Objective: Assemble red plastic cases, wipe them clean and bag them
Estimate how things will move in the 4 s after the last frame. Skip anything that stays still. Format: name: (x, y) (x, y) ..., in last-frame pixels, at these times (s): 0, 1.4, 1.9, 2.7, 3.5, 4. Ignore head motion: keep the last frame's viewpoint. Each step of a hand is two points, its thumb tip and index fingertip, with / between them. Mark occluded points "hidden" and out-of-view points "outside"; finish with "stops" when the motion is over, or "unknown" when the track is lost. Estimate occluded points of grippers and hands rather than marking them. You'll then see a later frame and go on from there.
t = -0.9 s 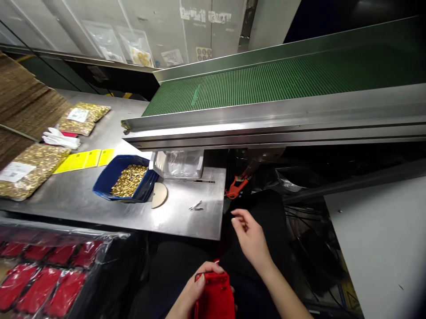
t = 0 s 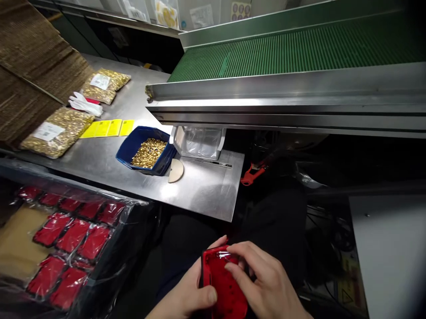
red and black plastic case: (224, 283) (231, 290) (229, 292) (227, 285) (205, 269) (221, 263)
metal nail clipper: (225, 255) (229, 255) (226, 256) (248, 223) (216, 196) (216, 196)
left hand: (211, 294)/(227, 240) (219, 280)/(235, 243) (219, 281)/(234, 242) (216, 265)/(231, 240) (186, 252)/(214, 232) (186, 228)/(213, 228)
right hand: (231, 266)/(224, 256) (239, 262)/(229, 256) (237, 263)/(227, 255) (248, 230)/(248, 223) (226, 205)/(224, 202) (223, 222)/(221, 250)

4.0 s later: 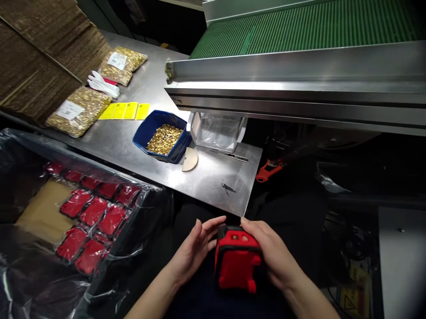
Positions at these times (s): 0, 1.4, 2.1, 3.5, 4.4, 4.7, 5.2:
red and black plastic case: (238, 260) (197, 250) (203, 246) stops
beige half-round wiping pad: (190, 159) (221, 250) (217, 250) (212, 253) (210, 254) (236, 226) (211, 250)
left hand: (200, 219)/(226, 221) (189, 229)/(203, 221) (197, 224)/(207, 219) stops
right hand: (241, 218)/(236, 245) (220, 257)/(220, 250) (220, 253)/(221, 253) (217, 255)/(214, 253) (214, 255)/(216, 255) (235, 230)/(236, 225) (217, 254)/(218, 254)

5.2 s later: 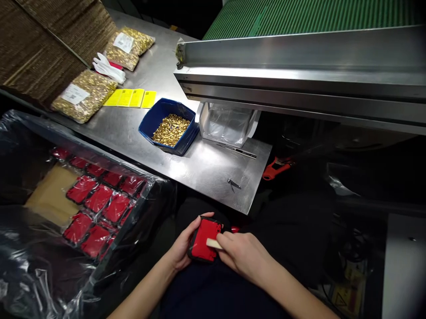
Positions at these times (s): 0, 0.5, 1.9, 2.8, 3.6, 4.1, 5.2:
red and black plastic case: (206, 239) (206, 238) (206, 237) (207, 238) (200, 239) (200, 239) (223, 246)
beige half-round wiping pad: (214, 244) (218, 241) (211, 245) (214, 246) (210, 169) stops
orange air blow gun: (277, 168) (277, 168) (277, 168) (277, 168) (277, 168) (268, 173) (278, 238)
left hand: (201, 217)/(213, 215) (202, 215)/(213, 213) (206, 214)/(214, 215) (205, 214)/(214, 215) (197, 217)/(206, 214) (192, 217)/(204, 214) (215, 262)/(232, 225)
right hand: (220, 249)/(221, 248) (221, 248)/(221, 246) (220, 248)/(224, 247) (220, 247)/(224, 247) (234, 169)/(235, 162) (267, 172)/(267, 165) (283, 246)/(296, 247)

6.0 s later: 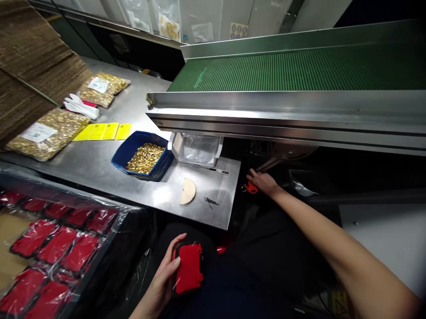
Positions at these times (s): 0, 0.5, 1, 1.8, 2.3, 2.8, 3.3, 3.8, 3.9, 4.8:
red and black plastic case: (188, 269) (172, 254) (173, 243) (221, 233) (222, 237) (223, 234) (222, 236) (221, 231) (218, 231) (230, 241)
metal nail clipper: (211, 201) (211, 201) (215, 189) (221, 182) stops
left hand: (181, 254)/(182, 234) (160, 239)/(182, 230) (167, 225)/(186, 218) (235, 266)/(215, 203) (238, 275)/(217, 207) (237, 264)/(213, 209) (235, 267)/(209, 206) (231, 251)/(205, 203) (227, 246)/(203, 203) (224, 253)/(217, 213)
right hand: (251, 185)/(248, 178) (257, 187)/(251, 178) (213, 193)/(214, 189) (232, 225)/(218, 219) (234, 228)/(221, 217) (240, 245)/(234, 210) (234, 249)/(225, 216) (242, 216)/(232, 204) (242, 217)/(232, 208) (248, 241)/(248, 232)

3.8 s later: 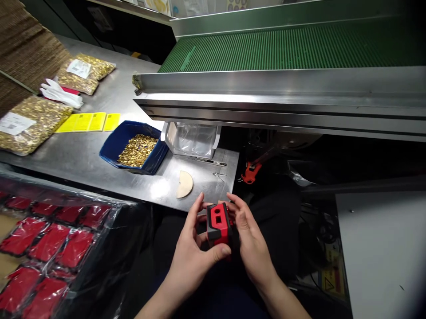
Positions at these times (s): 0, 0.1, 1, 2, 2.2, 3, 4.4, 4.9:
red and black plastic case: (218, 225) (215, 225) (228, 235) (226, 240) (227, 239) (227, 235) (210, 198) (210, 198)
left hand: (229, 246)/(201, 198) (225, 241)/(199, 197) (222, 248)/(214, 207) (223, 251)/(225, 215) (223, 252)/(231, 220) (223, 245)/(235, 231) (202, 135)/(199, 134) (205, 131)/(203, 138)
right hand: (240, 210)/(229, 197) (240, 210)/(230, 202) (247, 234)/(247, 225) (244, 232)/(228, 226) (246, 229)/(229, 223) (247, 221)/(236, 214) (235, 231)/(235, 220) (240, 213)/(234, 213)

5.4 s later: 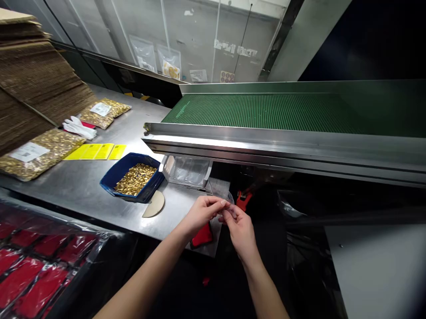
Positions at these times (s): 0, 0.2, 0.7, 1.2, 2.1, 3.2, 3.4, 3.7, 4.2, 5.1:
red and black plastic case: (202, 235) (202, 235) (202, 235) (202, 235) (202, 235) (181, 290) (181, 294) (192, 287) (205, 280) (207, 271)
small clear plastic bag: (220, 197) (235, 220) (268, 244) (259, 249) (196, 299) (175, 274) (178, 274) (185, 269) (197, 259) (204, 266)
left hand: (229, 203)/(230, 209) (227, 211)/(227, 200) (256, 231)/(252, 233) (246, 246)/(243, 251) (190, 300)/(175, 316) (168, 270)/(157, 305) (171, 269)/(165, 285) (173, 276)/(174, 276) (182, 276)/(183, 280) (210, 296)/(213, 308)
right hand: (222, 208)/(219, 205) (239, 222)/(234, 224) (266, 248)/(263, 259) (255, 253)/(267, 275) (198, 272)/(210, 282) (193, 314)/(194, 311) (191, 318)/(193, 312) (200, 308)/(199, 308) (208, 296)/(208, 299) (210, 289)/(208, 291)

